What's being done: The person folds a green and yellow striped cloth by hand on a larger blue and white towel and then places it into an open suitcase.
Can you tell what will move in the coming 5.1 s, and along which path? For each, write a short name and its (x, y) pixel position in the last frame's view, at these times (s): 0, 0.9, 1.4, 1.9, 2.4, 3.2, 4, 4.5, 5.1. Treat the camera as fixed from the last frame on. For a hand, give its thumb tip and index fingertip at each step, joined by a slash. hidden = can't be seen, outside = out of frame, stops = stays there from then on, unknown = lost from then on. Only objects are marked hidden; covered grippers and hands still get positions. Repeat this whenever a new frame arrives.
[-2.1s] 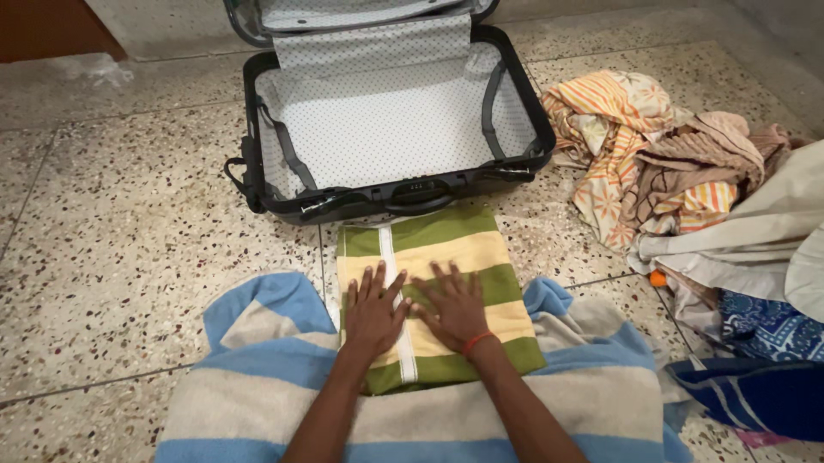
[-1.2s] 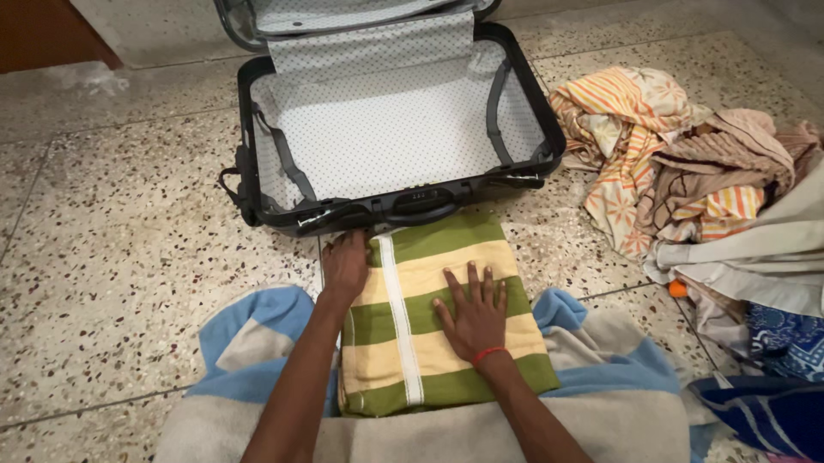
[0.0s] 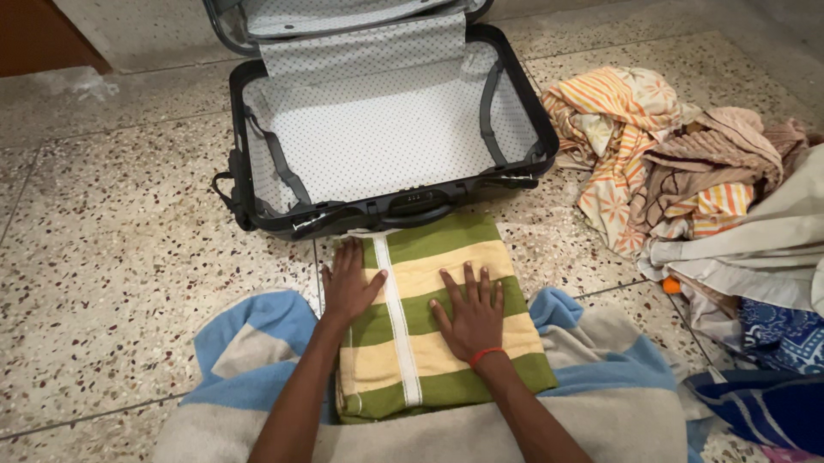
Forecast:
green and yellow striped cloth: (438, 313) (438, 310) (432, 317) (435, 326) (429, 331) (429, 336) (434, 313) (428, 310) (430, 307)
left hand: (385, 273)/(355, 239) (414, 322)/(384, 283) (365, 363)/(324, 326) (376, 428)/(383, 409) (362, 432)/(374, 404) (355, 353)/(277, 323) (361, 344)/(342, 339) (329, 311)/(325, 312) (336, 296)/(328, 301)
right hand: (434, 304)/(445, 270) (435, 306)/(445, 272) (510, 323)/(512, 292) (457, 417)/(445, 399) (447, 443)/(433, 399) (444, 343)/(438, 314) (506, 298)/(521, 283) (527, 285)/(530, 285) (516, 277)/(526, 280)

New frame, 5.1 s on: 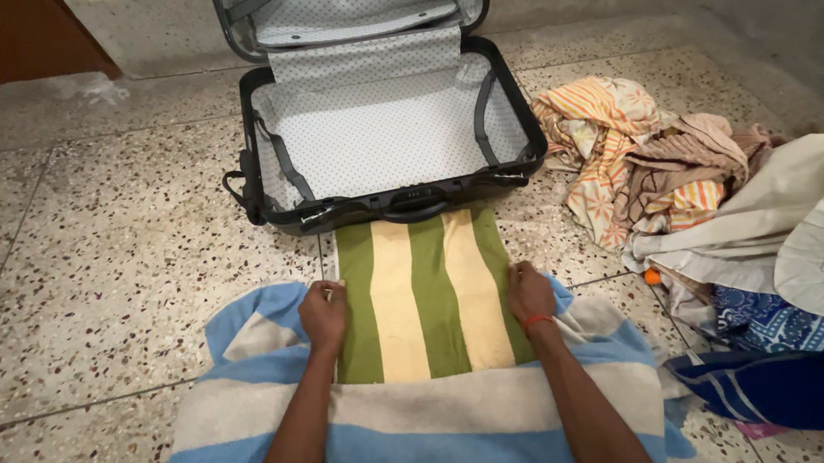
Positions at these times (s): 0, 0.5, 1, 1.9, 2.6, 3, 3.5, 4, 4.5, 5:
left hand: (341, 283)/(333, 288) (345, 254)/(324, 250) (331, 242)/(316, 234) (406, 271)/(390, 236) (385, 358)/(345, 308) (359, 365)/(332, 330) (345, 335)/(331, 330) (341, 331)/(317, 316) (391, 359)/(388, 316) (393, 354)/(386, 303)
right hand: (509, 264)/(518, 268) (501, 249)/(509, 255) (498, 232)/(504, 235) (454, 261)/(456, 233) (499, 338)/(520, 305) (513, 316)/(527, 303) (517, 307)/(525, 293) (525, 302)/(529, 282) (455, 342)/(446, 310) (459, 323)/(478, 282)

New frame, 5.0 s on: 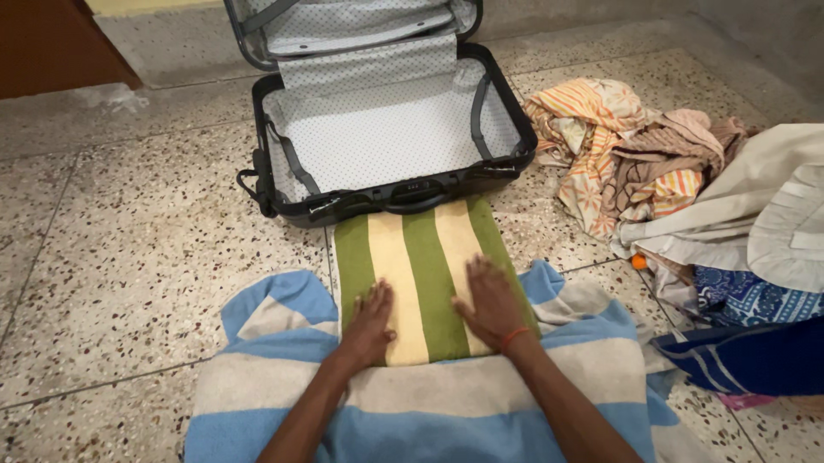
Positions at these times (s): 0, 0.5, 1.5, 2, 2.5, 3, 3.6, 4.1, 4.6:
left hand: (393, 333)/(386, 285) (421, 308)/(409, 272) (407, 292)/(401, 256) (404, 284)/(386, 252) (393, 241)/(364, 226) (352, 232)/(332, 232) (355, 244)/(325, 235) (372, 275)/(336, 275) (359, 274)/(320, 259)
right hand: (453, 301)/(470, 264) (456, 294)/(471, 263) (449, 281)/(452, 252) (427, 300)/(422, 268) (437, 280)/(438, 250) (439, 277)/(440, 249) (438, 276)/(439, 248) (487, 258)/(505, 249) (501, 240)/(513, 223)

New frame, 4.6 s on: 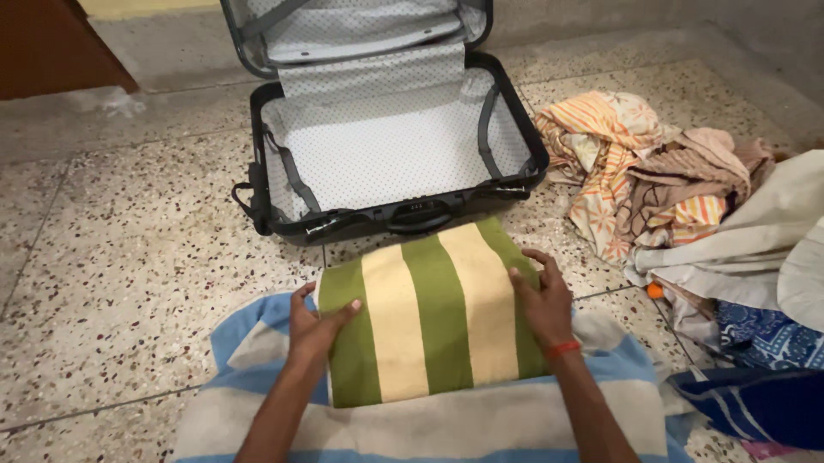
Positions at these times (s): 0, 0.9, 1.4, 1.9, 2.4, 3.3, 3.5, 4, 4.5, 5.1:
green and yellow striped cloth: (434, 313) (441, 345) (440, 334) (434, 327) stops
left hand: (358, 305)/(317, 285) (369, 385)/(370, 358) (371, 382)/(351, 308) (368, 353)/(337, 311) (363, 337)/(358, 324) (410, 338)/(386, 297) (409, 346)/(384, 315) (393, 321)/(391, 299) (409, 340)/(387, 315) (398, 337)/(374, 330)
right hand: (511, 272)/(524, 253) (517, 339)/(503, 330) (513, 351)/(510, 331) (506, 315)/(528, 283) (522, 294)/(523, 281) (476, 320)/(485, 296) (474, 325)/(490, 304) (479, 307)/(488, 298) (467, 326)/(488, 311) (484, 308)/(496, 301)

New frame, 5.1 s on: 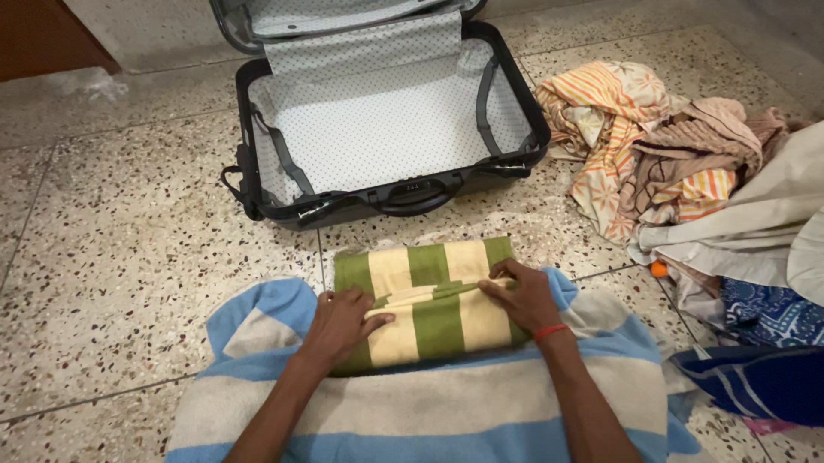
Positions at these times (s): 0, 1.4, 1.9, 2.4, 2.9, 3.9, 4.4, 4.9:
green and yellow striped cloth: (433, 302) (433, 308) (429, 302) (429, 286) (425, 276) (433, 293) stops
left hand: (393, 317)/(369, 310) (376, 341)/(366, 324) (373, 305)/(360, 300) (371, 281)/(357, 271) (366, 264)/(355, 269) (381, 263)/(365, 249) (376, 267)/(367, 265) (350, 270)/(336, 260)
right hand: (480, 286)/(493, 278) (499, 301)/(499, 297) (488, 293)/(494, 275) (497, 261)/(503, 238) (484, 284)/(505, 236) (504, 265)/(509, 242) (456, 287)/(457, 257) (453, 294)/(457, 257)

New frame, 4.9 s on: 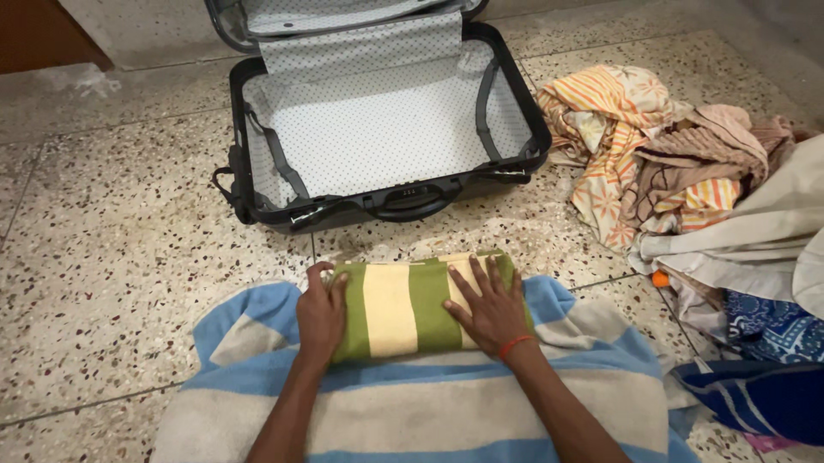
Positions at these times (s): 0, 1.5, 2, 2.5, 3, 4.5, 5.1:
left hand: (343, 279)/(329, 268) (419, 293)/(394, 257) (307, 277)/(305, 281) (324, 280)/(317, 276) (413, 290)/(398, 256) (405, 286)/(384, 259) (410, 282)/(386, 254)
right hand: (447, 305)/(452, 267) (448, 302)/(451, 266) (449, 301)/(452, 265) (448, 301)/(451, 265) (447, 300)/(450, 264) (480, 262)/(472, 245) (448, 280)/(455, 249)

